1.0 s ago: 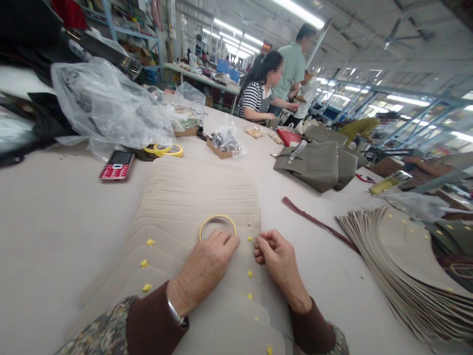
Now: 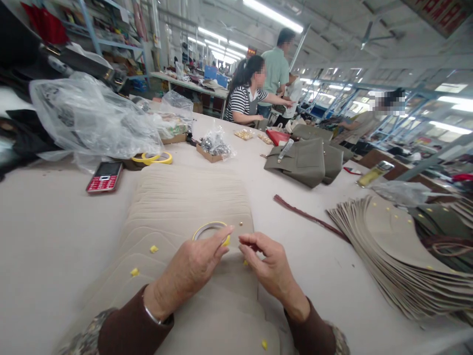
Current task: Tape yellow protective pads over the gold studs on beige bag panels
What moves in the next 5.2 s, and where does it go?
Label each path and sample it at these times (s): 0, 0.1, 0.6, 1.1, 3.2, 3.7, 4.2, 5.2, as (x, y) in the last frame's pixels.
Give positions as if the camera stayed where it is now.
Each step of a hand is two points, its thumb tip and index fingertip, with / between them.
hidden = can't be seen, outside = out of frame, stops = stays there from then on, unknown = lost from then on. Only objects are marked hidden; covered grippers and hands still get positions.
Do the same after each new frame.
beige bag panel: (203, 330) (203, 330) (203, 330) hidden hidden hidden hidden outside
left hand: (226, 248)/(233, 230) (227, 250)/(233, 233) (225, 250)/(228, 256) unknown
right hand: (245, 247)/(238, 243) (241, 249)/(233, 243) (240, 253)/(230, 257) (252, 237)/(245, 238) unknown

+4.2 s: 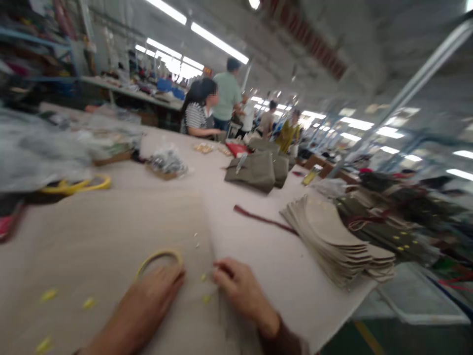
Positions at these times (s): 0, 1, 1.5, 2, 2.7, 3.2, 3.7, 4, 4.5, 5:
yellow tape roll: hidden (156, 278) (157, 278) (157, 281) outside outside outside outside outside (138, 318)
beige bag panel: hidden outside outside outside outside outside outside outside (118, 334) hidden
right hand: (212, 281)/(208, 277) outside/(230, 353) unknown

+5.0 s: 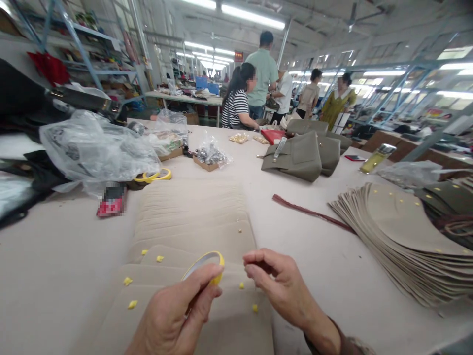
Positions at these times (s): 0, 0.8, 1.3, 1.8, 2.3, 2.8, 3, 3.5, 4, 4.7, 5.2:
yellow tape roll: (203, 272) (211, 248) (214, 236) (209, 236) (208, 236) (208, 236) (208, 236) (208, 235) (208, 235) (195, 224) (195, 226)

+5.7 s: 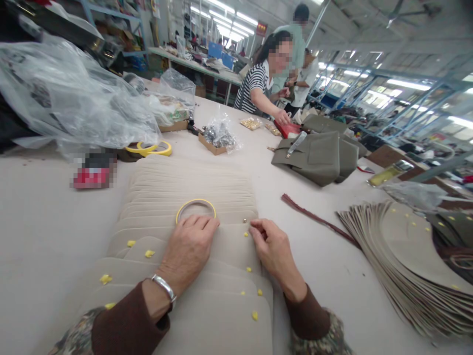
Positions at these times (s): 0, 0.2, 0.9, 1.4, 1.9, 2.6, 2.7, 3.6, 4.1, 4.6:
yellow tape roll: (196, 215) (197, 216) (208, 237) (209, 236) (216, 243) (217, 250) (218, 249) (214, 244) (211, 244) (210, 239)
beige bag panel: (176, 234) (176, 234) (192, 239) (194, 252) (194, 260) hidden hidden hidden hidden hidden
beige bag panel: (181, 219) (181, 219) (181, 219) (181, 219) (181, 219) (181, 219) (181, 219) (181, 219) (181, 219) (185, 252)
left hand: (212, 231)/(216, 231) (213, 232)/(217, 232) (223, 255)/(230, 253) (218, 258)/(229, 255) (224, 266)/(238, 260) (231, 271)/(242, 258) (231, 270)/(238, 268) (227, 266)/(231, 271) (224, 266)/(228, 271) (223, 256)/(227, 262)
right hand: (254, 231)/(251, 229) (257, 235)/(254, 227) (261, 242)/(256, 236) (263, 260)/(257, 258) (260, 273)/(255, 278) (247, 270)/(240, 278) (249, 269)/(242, 277) (252, 258)/(251, 266) (256, 261)/(254, 266) (252, 257)/(249, 262)

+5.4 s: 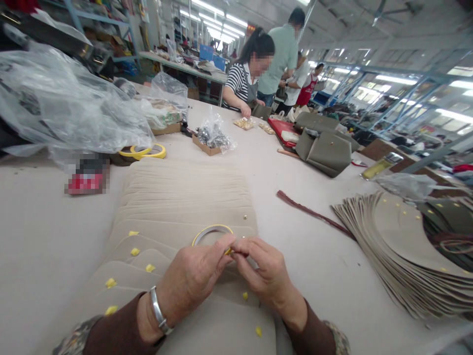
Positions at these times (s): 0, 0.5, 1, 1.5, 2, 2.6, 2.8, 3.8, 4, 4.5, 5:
yellow tape roll: (213, 242) (213, 242) (213, 240) (213, 239) (197, 220) (200, 219) (216, 240) (214, 236) stops
beige bag panel: (183, 225) (183, 225) (183, 225) (183, 225) (178, 238) (181, 252) (183, 252) hidden hidden hidden hidden
left hand: (228, 257)/(234, 238) (229, 257)/(231, 262) (229, 260)/(231, 266) (226, 260)/(229, 262) (211, 236)/(215, 238) (216, 236)/(221, 237) (233, 254)/(241, 237) unknown
right hand: (239, 255)/(229, 254) (244, 254)/(237, 261) (249, 235)/(249, 241) (244, 237)/(242, 235) (245, 238)/(241, 240) (249, 264)/(245, 265) (247, 253)/(240, 245) (249, 243)/(248, 246) (255, 242)/(255, 248) (252, 248)/(248, 256) (253, 250)/(250, 253)

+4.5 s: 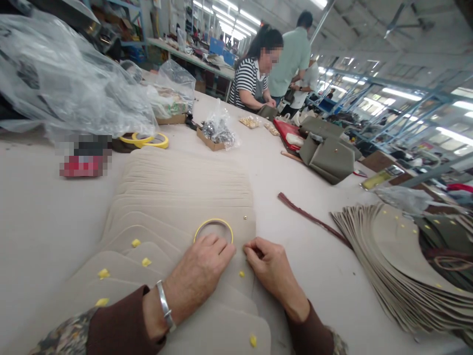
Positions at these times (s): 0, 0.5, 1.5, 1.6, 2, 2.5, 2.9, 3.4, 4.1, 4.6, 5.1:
yellow tape roll: (214, 236) (212, 232) (218, 235) (216, 232) (214, 232) (223, 230) (221, 230) (231, 241) (215, 230) (213, 229) (201, 210)
left hand: (224, 258)/(228, 262) (224, 254)/(227, 258) (231, 254)/(237, 246) (229, 252)/(233, 253) (233, 245)/(232, 253) (238, 245)/(238, 250) (235, 250)/(236, 258) (241, 261)/(244, 269) (227, 250)/(229, 253) (224, 246)/(227, 249) (213, 227)/(217, 228)
right hand: (250, 249)/(245, 257) (251, 251)/(248, 254) (241, 251)/(233, 256) (242, 250)/(234, 255) (247, 247)/(238, 251) (257, 235)/(250, 231) (247, 249)/(241, 255) (253, 235)/(253, 245) (248, 232)/(246, 239) (250, 236)/(247, 240) (245, 249)/(245, 259)

